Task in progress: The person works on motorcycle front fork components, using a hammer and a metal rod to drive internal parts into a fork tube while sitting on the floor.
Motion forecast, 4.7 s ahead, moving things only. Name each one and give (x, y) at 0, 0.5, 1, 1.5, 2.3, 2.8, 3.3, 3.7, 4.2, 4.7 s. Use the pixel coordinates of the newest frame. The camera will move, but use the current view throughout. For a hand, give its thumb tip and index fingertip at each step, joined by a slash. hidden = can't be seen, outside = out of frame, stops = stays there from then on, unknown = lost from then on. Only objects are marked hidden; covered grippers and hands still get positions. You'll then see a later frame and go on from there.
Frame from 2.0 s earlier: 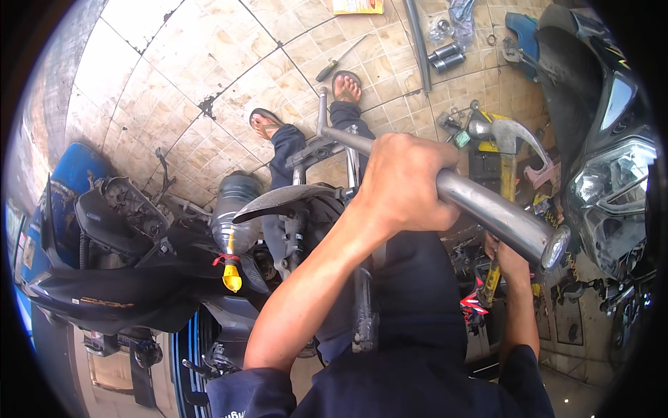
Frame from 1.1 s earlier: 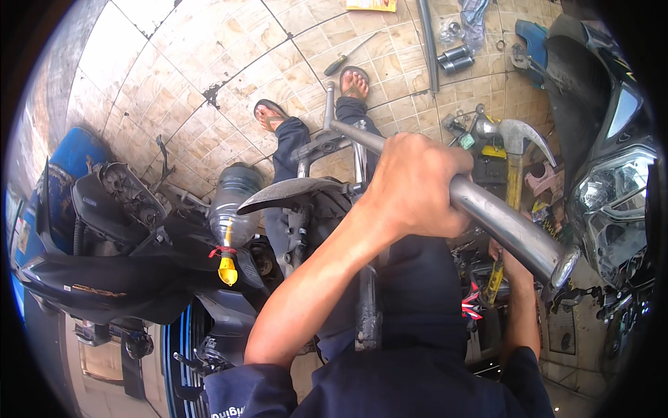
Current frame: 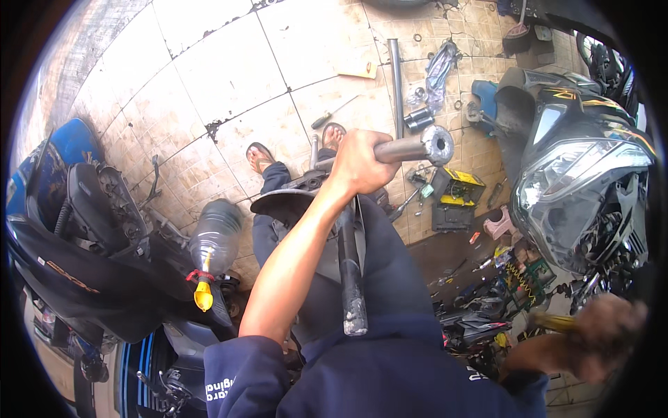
steel rod with mushroomed end: (378, 153) (389, 171) (209, 189) (228, 234) (223, 220) (234, 187) (261, 148) (236, 172) (397, 202) (406, 209)
yellow-handled claw hammer: (569, 325) (529, 211) (453, 219) (441, 194) (435, 188) (450, 162) outside (443, 92) (469, 193) (451, 218)
left hand: (392, 157)/(386, 158) (398, 167)/(385, 169) (229, 175)/(226, 188) (245, 213)/(247, 225) (245, 201)/(243, 215) (260, 182)/(254, 197) (278, 159)/(276, 163) (252, 161)/(249, 174) (402, 199)/(392, 198) (413, 204)/(401, 206)
right hand: (606, 324)/(604, 298) (504, 230)/(499, 236) (443, 234)/(448, 244) (429, 228)/(439, 235) (426, 218)/(433, 225) (445, 199)/(449, 203) unknown

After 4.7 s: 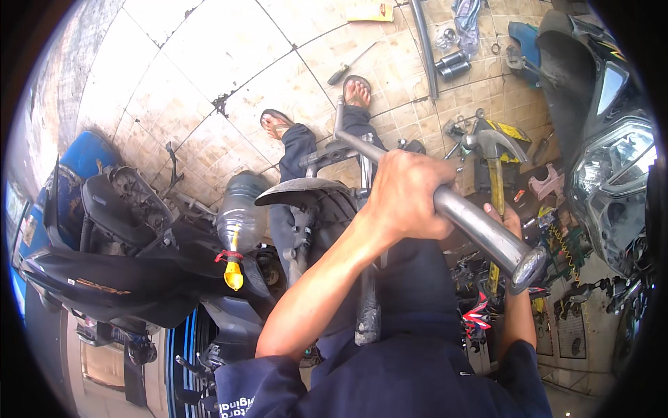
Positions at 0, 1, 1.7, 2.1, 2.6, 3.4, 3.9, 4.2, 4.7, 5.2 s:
steel rod with mushroomed end: (438, 196) (422, 171) (410, 145) (311, 240) (235, 239) (246, 214) (238, 188) (236, 192) (259, 154) (226, 219)
yellow-handled claw hammer: (497, 193) (508, 179) (574, 281) (557, 227) (514, 158) (497, 157) (485, 150) (465, 165) hidden (552, 116)
left hand: (448, 190)/(431, 193) (433, 166)/(412, 169) (424, 154)/(417, 147) (323, 203)/(304, 219) (242, 219)/(247, 233) (260, 198)/(259, 211) (254, 188)/(257, 201) (250, 187)/(254, 198) (274, 164)/(275, 163) (232, 211)/(229, 218)
right hand: (486, 203)/(491, 214) (500, 206)/(497, 207) (550, 305)/(540, 319) (533, 258)/(527, 274) (503, 195)/(516, 211) (489, 199)/(497, 203) (478, 195)/(491, 204) (457, 219)/(470, 207) outside/(266, 406) (519, 180)/(533, 199)

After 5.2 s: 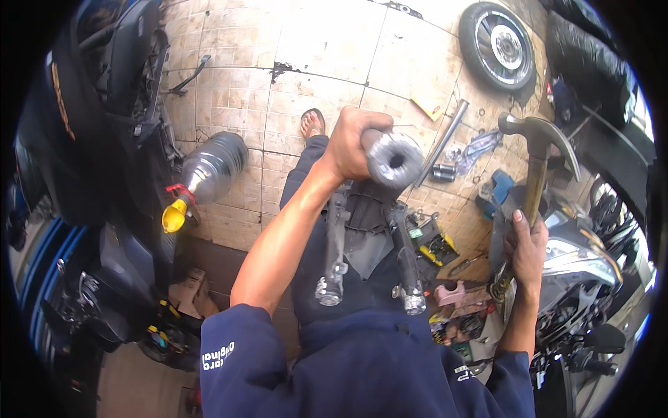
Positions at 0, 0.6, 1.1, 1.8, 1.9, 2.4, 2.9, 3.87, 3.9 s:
steel rod with mushroomed end: (378, 145) (450, 229) (440, 218) (446, 215) (446, 214) (448, 200) (450, 186) (326, 153) (329, 155)
yellow-handled claw hammer: (533, 193) (460, 257) (451, 254) (455, 249) (454, 251) (481, 255) (501, 296) (483, 221) (484, 221)
left hand: (398, 145)/(380, 147) (450, 242)/(452, 232) (443, 228)/(441, 220) (449, 219)/(444, 212) (448, 217)/(444, 211) (451, 204)/(444, 198) (453, 188)/(448, 183) (360, 145)/(341, 154) (361, 147)/(343, 157)
right hand: (516, 210)/(516, 223) (449, 263)/(447, 271) (441, 262)/(437, 272) (444, 258)/(440, 266) (443, 260)/(438, 267) (471, 269)/(465, 271) (501, 300)/(491, 299) (473, 235)/(474, 252) (474, 235)/(476, 252)

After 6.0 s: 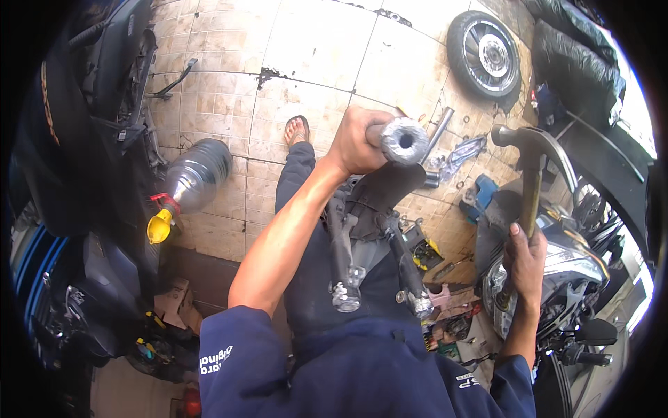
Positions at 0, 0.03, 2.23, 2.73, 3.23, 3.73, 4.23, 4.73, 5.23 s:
steel rod with mushroomed end: (382, 136) (388, 140) (429, 215) (419, 215) (340, 158) (306, 175) (313, 163) (308, 160) (308, 157)
yellow-handled claw hammer: (529, 201) (523, 205) (509, 341) (510, 289) (490, 244) (487, 225) (486, 225) (482, 224) (480, 222)
left hand: (400, 137)/(382, 141) (404, 141)/(384, 144) (429, 219)/(422, 211) (422, 217)/(418, 211) (376, 151)/(355, 159) (337, 167)/(319, 177) (348, 161)/(328, 169) stops
right hand: (512, 223)/(510, 225) (507, 226)/(505, 227) (525, 322)/(521, 324) (495, 296)/(483, 303) (477, 261)/(474, 276) (476, 241)/(477, 256) (474, 242)/(476, 253) (469, 241)/(472, 251) (467, 240)/(469, 249)

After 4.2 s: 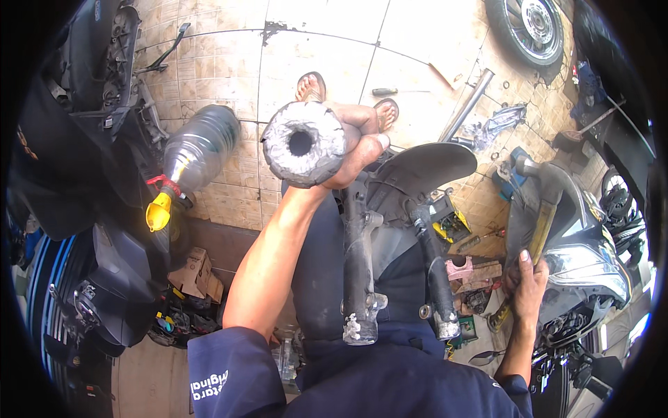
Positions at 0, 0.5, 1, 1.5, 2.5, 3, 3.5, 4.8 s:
steel rod with mushroomed end: (329, 140) (322, 137) (321, 133) (360, 126) (456, 163) (472, 226) (479, 227) (482, 205)
yellow-handled claw hammer: (540, 232) (535, 230) (534, 228) (612, 238) (558, 217) (498, 252) (493, 244) (543, 319)
left hand: (382, 139)/(351, 149) (379, 138)/(348, 149) (380, 141)/(347, 149) (388, 149)/(384, 135) (474, 164)/(450, 159) (471, 233)/(472, 223) (481, 229)/(476, 222) (480, 213)/(478, 206)
right hand: (523, 251)/(523, 263) (518, 249)/(519, 260) (517, 248)/(517, 257) (582, 280)/(580, 282) (546, 235)/(541, 243) (489, 257)/(485, 267) (485, 251)/(477, 262) (527, 338)/(520, 336)

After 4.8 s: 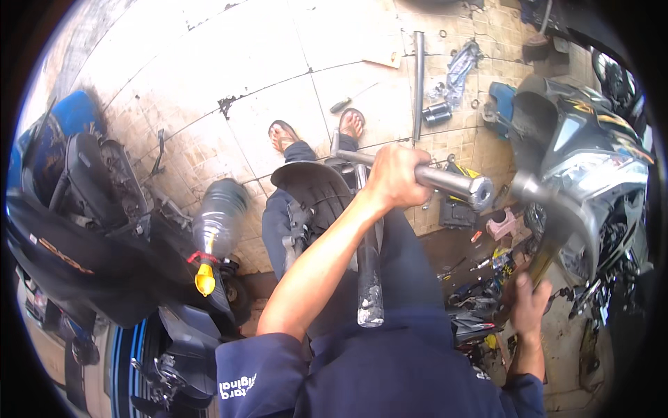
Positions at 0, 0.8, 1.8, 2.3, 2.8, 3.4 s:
steel rod with mushroomed end: (420, 175) (283, 188) (276, 190) (304, 201) (305, 171) (281, 190)
yellow-handled claw hammer: (545, 256) (516, 166) (502, 166) (495, 164) hidden (490, 149)
left hand: (421, 182)/(417, 177) (297, 174)/(285, 183) (305, 184)/(291, 194) (323, 199)/(303, 200) (323, 178)/(316, 174) (298, 181)/(283, 185)
right hand: (530, 283)/(526, 282) (507, 193)/(508, 207) (492, 191)/(499, 204) (485, 196)/(493, 206) unknown

